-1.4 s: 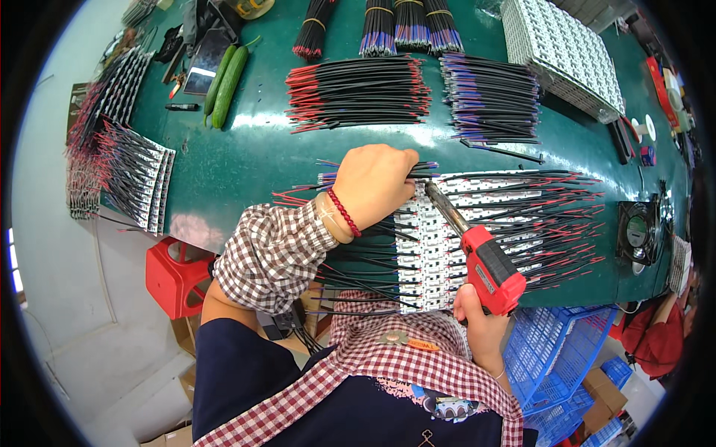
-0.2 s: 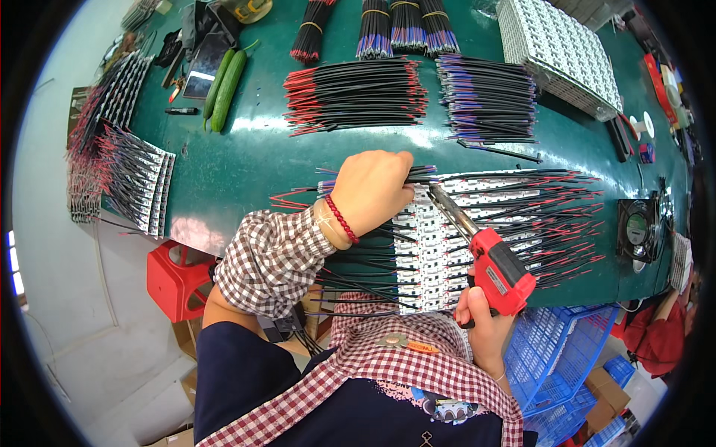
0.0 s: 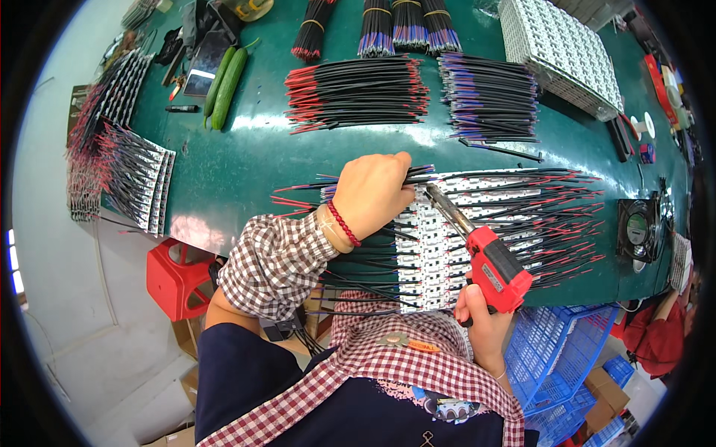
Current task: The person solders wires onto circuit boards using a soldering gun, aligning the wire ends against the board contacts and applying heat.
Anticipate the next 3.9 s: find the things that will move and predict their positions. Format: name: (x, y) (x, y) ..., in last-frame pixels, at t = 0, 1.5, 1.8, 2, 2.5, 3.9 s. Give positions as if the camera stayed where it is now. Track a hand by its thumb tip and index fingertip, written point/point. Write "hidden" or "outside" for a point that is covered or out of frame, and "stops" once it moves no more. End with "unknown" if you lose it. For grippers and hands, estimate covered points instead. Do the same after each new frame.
red and black soldering gun: (489, 253) (497, 280) (491, 279) (492, 278) (486, 274) (486, 276)
handful of purple-tipped black wires: (376, 179) (369, 168) (369, 188) (374, 188) (376, 192) (381, 195)
left hand: (406, 188)/(395, 177) (408, 159)/(398, 151) (402, 190)/(399, 175) (407, 192)/(400, 180) (406, 199)/(403, 182) (410, 204)/(407, 185)
right hand: (470, 287)/(469, 276) (474, 309)/(470, 305) (470, 311)/(465, 307) (468, 310)/(466, 302) (464, 304)/(459, 311) (466, 306)/(460, 310)

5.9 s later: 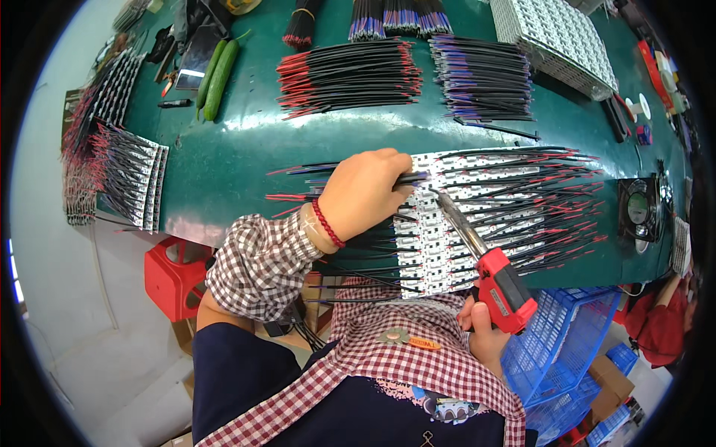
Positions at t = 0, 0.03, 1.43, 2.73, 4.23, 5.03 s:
red and black soldering gun: (498, 274) (494, 273) (491, 273) (487, 272) (508, 285) (489, 278)
left hand: (402, 184)/(403, 169) (403, 186)/(402, 172) (408, 189)/(400, 179) (405, 196)/(406, 184) (404, 199)/(400, 185) (407, 201)/(398, 190)
right hand: (475, 304)/(477, 283) (472, 304)/(474, 283) (469, 301)/(463, 304) (465, 299)/(459, 305) (491, 317)/(485, 291) (465, 307)/(460, 304)

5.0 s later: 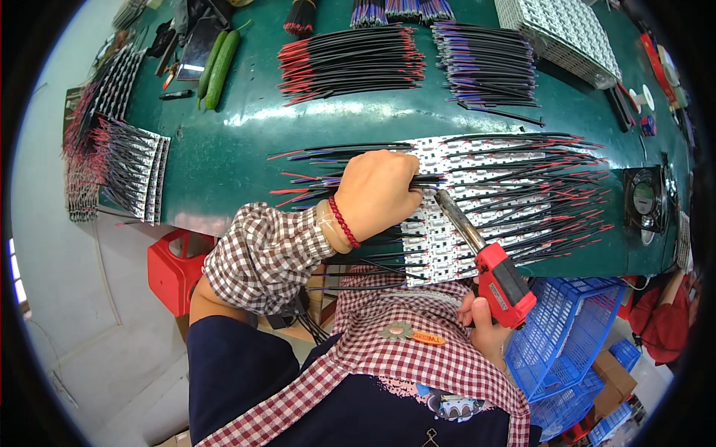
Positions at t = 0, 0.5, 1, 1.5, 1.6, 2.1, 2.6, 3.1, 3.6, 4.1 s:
red and black soldering gun: (497, 268) (500, 271) (481, 261) (485, 272) (485, 271) (485, 272) (498, 279) (505, 290) (492, 285) (487, 286)
handful of purple-tipped black wires: (378, 183) (384, 181) (365, 177) (369, 188) (371, 185) (373, 192) (379, 191) (373, 196) (371, 199) (378, 198)
left hand: (412, 190)/(403, 179) (412, 187)/(401, 179) (399, 186)/(386, 175) (407, 192)/(401, 174) (408, 192)/(400, 175) (409, 195)/(399, 184) (410, 193)/(402, 183) (412, 196)/(412, 182) (411, 203)/(409, 192) (414, 202)/(406, 194)
right hand: (473, 299)/(467, 296) (474, 301)/(475, 286) (453, 298)/(459, 291) (459, 306)/(461, 301) (459, 304)/(461, 297) (462, 304)/(459, 303) (477, 306)/(466, 310) (479, 318)/(482, 292) (468, 314)/(468, 300) (459, 317)/(455, 318)

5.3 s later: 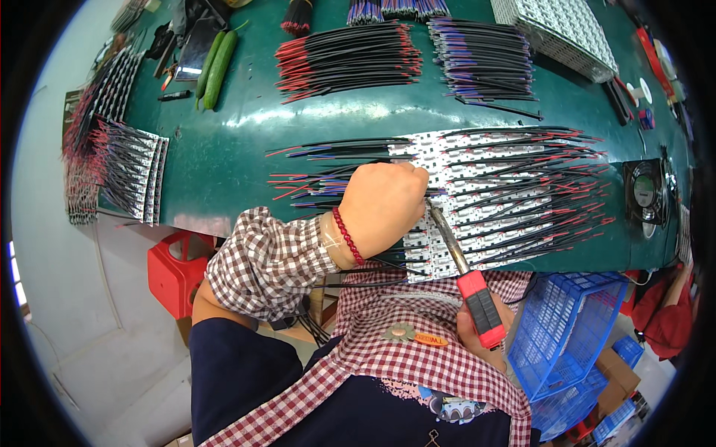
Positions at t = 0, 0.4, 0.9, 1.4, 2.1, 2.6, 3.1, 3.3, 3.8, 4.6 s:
red and black soldering gun: (475, 294) (477, 292) (497, 291) (485, 290) (489, 288) (493, 284) (512, 287) (523, 284) (577, 279) (662, 231)
handful of purple-tipped black wires: (378, 193) (379, 193) (378, 193) (376, 196) (380, 196) (379, 197) (377, 199) (368, 205) (366, 201) (343, 177)
left hand: (417, 199)/(407, 190) (417, 198)/(407, 190) (416, 198)/(406, 190) (417, 206)/(412, 191) (415, 207)/(412, 191) (416, 209)/(410, 192) (418, 207)/(412, 192) (412, 199)/(407, 189) (396, 200)/(406, 189) (351, 178)/(351, 177)
right hand: (455, 315)/(470, 296) (456, 312)/(471, 290) (469, 316)/(468, 314) (458, 316)/(462, 312) (462, 314)/(465, 310) (468, 310)/(466, 310) (490, 314)/(489, 288) (510, 312)/(499, 289) (574, 304)/(555, 286) (664, 231)/(656, 226)

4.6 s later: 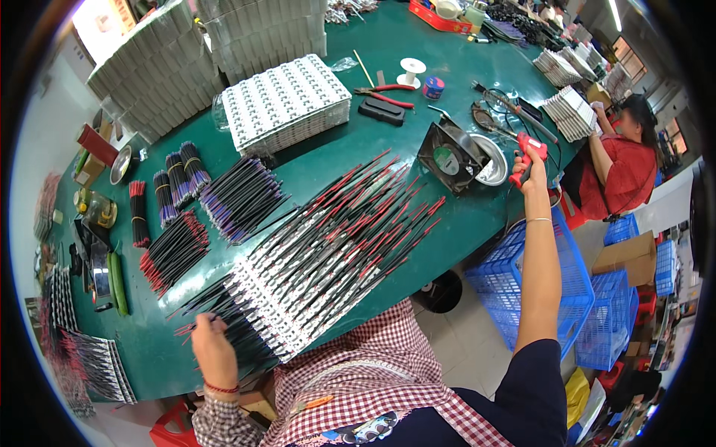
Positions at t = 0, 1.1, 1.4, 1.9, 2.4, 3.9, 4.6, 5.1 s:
red and black soldering gun: (526, 144) (392, 310) (364, 321) (365, 326) stops
handful of purple-tipped black wires: (210, 325) (238, 325) (245, 321) stops
left hand: (215, 323)/(215, 322) (262, 308)/(257, 305) (268, 307)/(260, 303) (269, 309)/(262, 305) (269, 309)/(262, 305) (272, 309)/(263, 305) (275, 312)/(266, 306) (278, 312)/(267, 307)
right hand: (528, 143)/(518, 148) (392, 338)/(386, 318) (361, 352)/(359, 336) (361, 358)/(358, 346) (362, 361)/(363, 359) stops

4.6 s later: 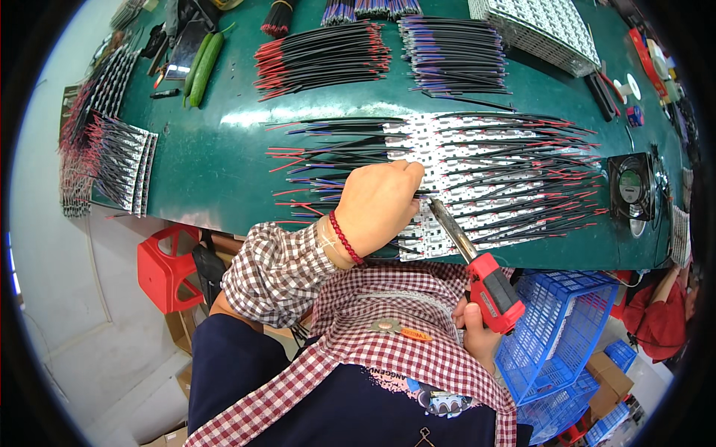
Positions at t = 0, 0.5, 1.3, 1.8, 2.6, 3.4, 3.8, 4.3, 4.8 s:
red and black soldering gun: (488, 276) (487, 277) (472, 285) (511, 281) (510, 285) (483, 289) (469, 295) stops
handful of purple-tipped black wires: (373, 190) (373, 191) (373, 193) (358, 201) (366, 204) (370, 201) stops
right hand: (466, 304)/(461, 308) (469, 303)/(460, 308) (448, 311)/(464, 294) (491, 310)/(488, 285) (500, 313)/(486, 292) (456, 316)/(455, 315) (446, 319)/(463, 297) stops

